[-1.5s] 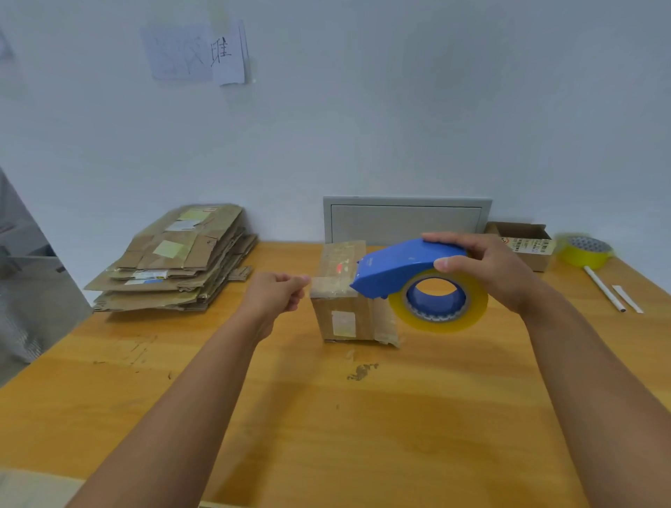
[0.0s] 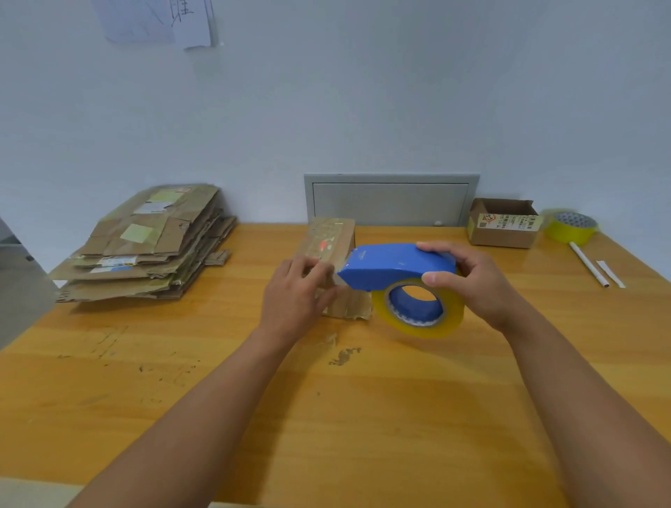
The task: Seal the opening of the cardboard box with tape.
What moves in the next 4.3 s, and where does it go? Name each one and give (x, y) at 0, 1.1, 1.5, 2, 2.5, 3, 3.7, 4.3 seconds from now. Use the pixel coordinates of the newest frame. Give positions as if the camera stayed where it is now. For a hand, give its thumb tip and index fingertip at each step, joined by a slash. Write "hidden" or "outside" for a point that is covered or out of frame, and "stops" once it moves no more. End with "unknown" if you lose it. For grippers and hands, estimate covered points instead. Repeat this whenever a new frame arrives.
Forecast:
blue tape dispenser with yellow tape roll: (407, 285) (423, 272) (397, 248) (388, 235) (381, 236) (351, 211) (335, 212) (334, 217)
left hand: (337, 289)/(326, 272) (346, 273)/(330, 273) (339, 276)/(333, 273) (344, 263)/(331, 264) (344, 274)/(325, 269) (329, 272)/(327, 260) (330, 272)/(319, 266) (318, 278)/(314, 263)
right hand: (426, 278)/(414, 248) (430, 244)/(435, 227) (412, 221)/(417, 203) (404, 208)/(412, 189) (395, 210)/(404, 191) (360, 187)/(376, 172) (341, 189)/(362, 173) (337, 191)/(355, 177)

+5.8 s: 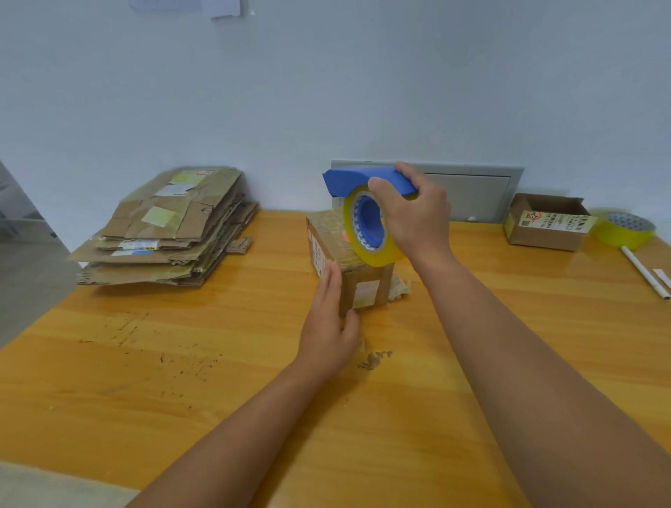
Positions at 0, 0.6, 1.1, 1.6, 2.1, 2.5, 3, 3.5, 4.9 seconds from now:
blue tape dispenser with yellow tape roll: (369, 211) (369, 212) (424, 211) (430, 247) (451, 293) (447, 299) stops
cardboard box with shipping label: (349, 265) (351, 263) (353, 260) (355, 254) (332, 272) (318, 272) (317, 247) (312, 252) (628, 282)
left hand: (348, 307)/(332, 259) (359, 278)/(343, 251) (328, 268)/(335, 258) (376, 265)/(354, 247) (351, 275)/(328, 248) (313, 244)/(296, 227) (305, 227)/(298, 209) (294, 236)/(296, 243) (550, 231)/(506, 197)
right hand: (375, 178)/(394, 164) (377, 179)/(394, 165) (447, 189)/(463, 171) (440, 245)/(451, 220) (408, 321)/(412, 273) (330, 240)/(342, 240) (332, 229)/(335, 203) (332, 233)/(327, 215) (647, 316)/outside

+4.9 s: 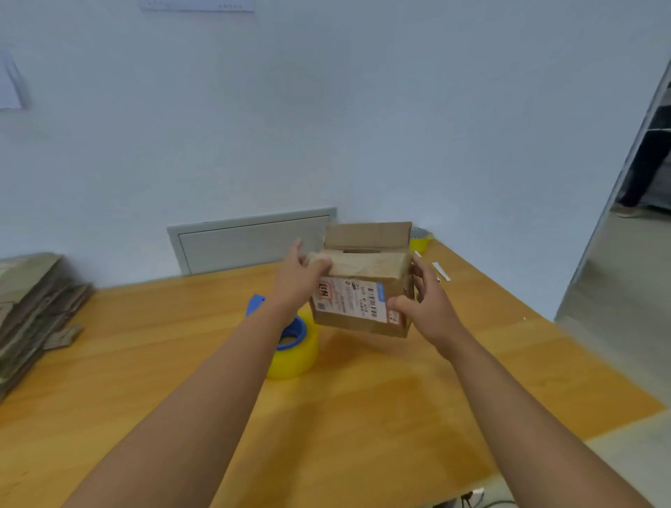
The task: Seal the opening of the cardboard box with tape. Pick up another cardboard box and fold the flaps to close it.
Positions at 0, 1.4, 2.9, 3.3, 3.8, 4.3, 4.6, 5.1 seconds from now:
cardboard box with shipping label: (363, 283) (383, 243) (309, 258) stops
cardboard box with a small hole: (23, 288) (23, 288) (23, 288) (12, 307) (31, 305) (42, 310) (20, 308) (47, 226)
left hand: (325, 257)/(297, 236) (369, 287)/(377, 248) (28, 366)/outside (0, 346)/outside outside (13, 361)/outside outside outside
right hand: (386, 302)/(405, 254) (367, 292)/(387, 248) (48, 347)/(56, 296) (56, 376)/(83, 346) (60, 371)/(86, 353) (64, 362)/(83, 359) (65, 360)/(83, 357) (74, 323)/(100, 299)

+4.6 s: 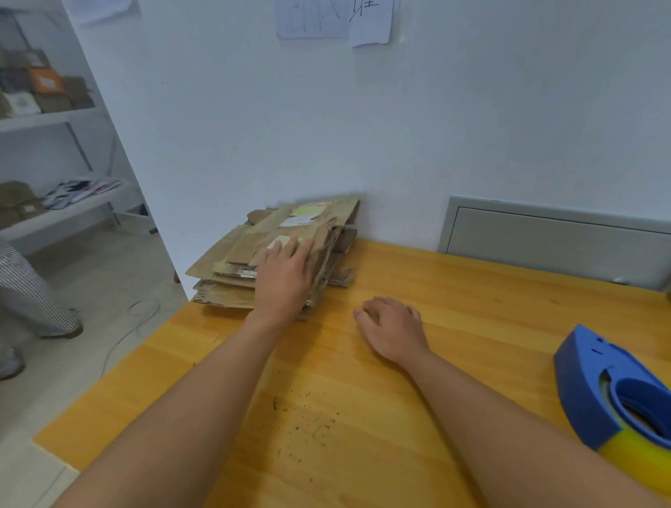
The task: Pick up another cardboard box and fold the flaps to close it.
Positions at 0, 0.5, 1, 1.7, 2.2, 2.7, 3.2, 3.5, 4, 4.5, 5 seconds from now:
cardboard box with a small hole: (294, 230) (346, 167) (452, 334) (477, 370) (474, 369) (464, 354) (465, 358) (456, 351) (479, 361) (489, 355) (482, 357)
left hand: (313, 254)/(309, 237) (307, 214)/(303, 192) (368, 285)/(374, 304) (403, 330)/(372, 288) (394, 290)/(377, 252) (394, 287)/(386, 253) (396, 289)/(382, 252) (394, 288)/(381, 250) (412, 291)/(411, 279) (419, 273)/(425, 253) (411, 302)/(391, 248)
right hand: (358, 307)/(361, 307) (385, 281)/(399, 261) (517, 255)/(549, 239) (497, 331)/(539, 256) (487, 331)/(537, 247) (487, 312)/(513, 237) (511, 274)/(492, 241) (484, 275)/(470, 228) (511, 295)/(538, 241) (513, 295)/(534, 271) (581, 263)/(507, 270)

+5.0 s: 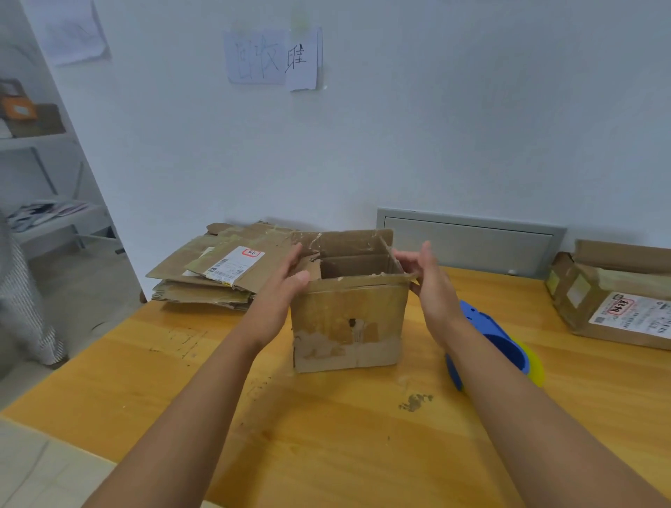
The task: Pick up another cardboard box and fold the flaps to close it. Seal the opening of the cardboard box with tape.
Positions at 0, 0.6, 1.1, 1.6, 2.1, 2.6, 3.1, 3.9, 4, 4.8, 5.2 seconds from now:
blue tape dispenser with yellow tape roll: (500, 348) (500, 348) (500, 348) (500, 348) (499, 341) (507, 325) (529, 293) (449, 232) (447, 231) (443, 225) (442, 225)
cardboard box with a small hole: (349, 306) (349, 313) (349, 314) (354, 317) (373, 311) (397, 301) (411, 291) (416, 306) stops
left hand: (305, 273)/(304, 241) (301, 261)/(307, 262) (339, 298)/(324, 261) (341, 306)/(331, 264) (356, 299)/(346, 260) (387, 286)/(374, 252) (397, 284)/(390, 242) (407, 293)/(399, 258) (407, 291)/(400, 257) (377, 204)/(394, 225) (378, 198)/(393, 224)
right hand: (423, 244)/(386, 254) (377, 277)/(403, 229) (364, 295)/(375, 256) (399, 297)/(415, 263) (463, 344)/(465, 310) (535, 317)/(518, 298) (530, 287)/(553, 264) (468, 206)/(455, 192) (466, 202)/(453, 189) (461, 199)/(455, 185) (461, 198)/(451, 182)

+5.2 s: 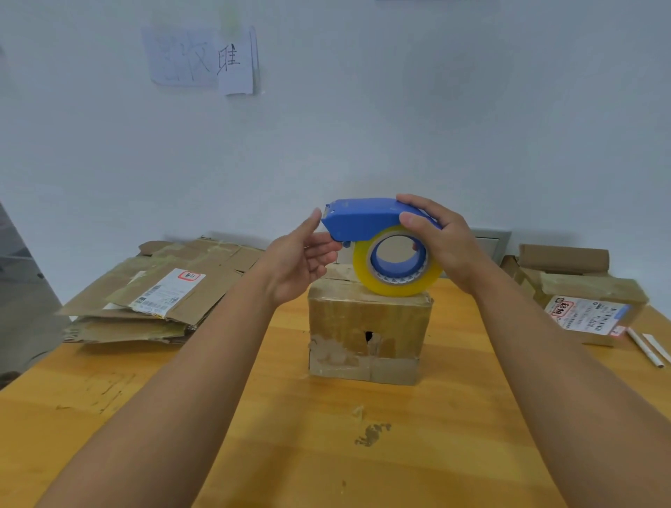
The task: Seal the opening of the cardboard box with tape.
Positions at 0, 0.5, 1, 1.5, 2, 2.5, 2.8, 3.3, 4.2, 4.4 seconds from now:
blue tape dispenser with yellow tape roll: (387, 244) (385, 245) (396, 229) (390, 250) (372, 251) (373, 251) (371, 251) (392, 249) (423, 256) (427, 258)
left hand: (320, 215)/(339, 241) (327, 233)/(331, 243) (320, 235)/(323, 236) (308, 257)/(308, 268) (310, 276)/(313, 285) (310, 272)/(320, 265) (337, 285)/(317, 257) (336, 288)/(333, 266) (377, 313)/(355, 277) (373, 314)/(354, 271)
right hand: (404, 215)/(394, 197) (398, 215)/(392, 197) (399, 200)/(390, 178) (385, 219)/(377, 204) (363, 220)/(359, 204) (365, 219)/(362, 204) (362, 219)/(367, 197) (378, 218)/(387, 207) (404, 225)/(415, 210) (412, 226)/(419, 215)

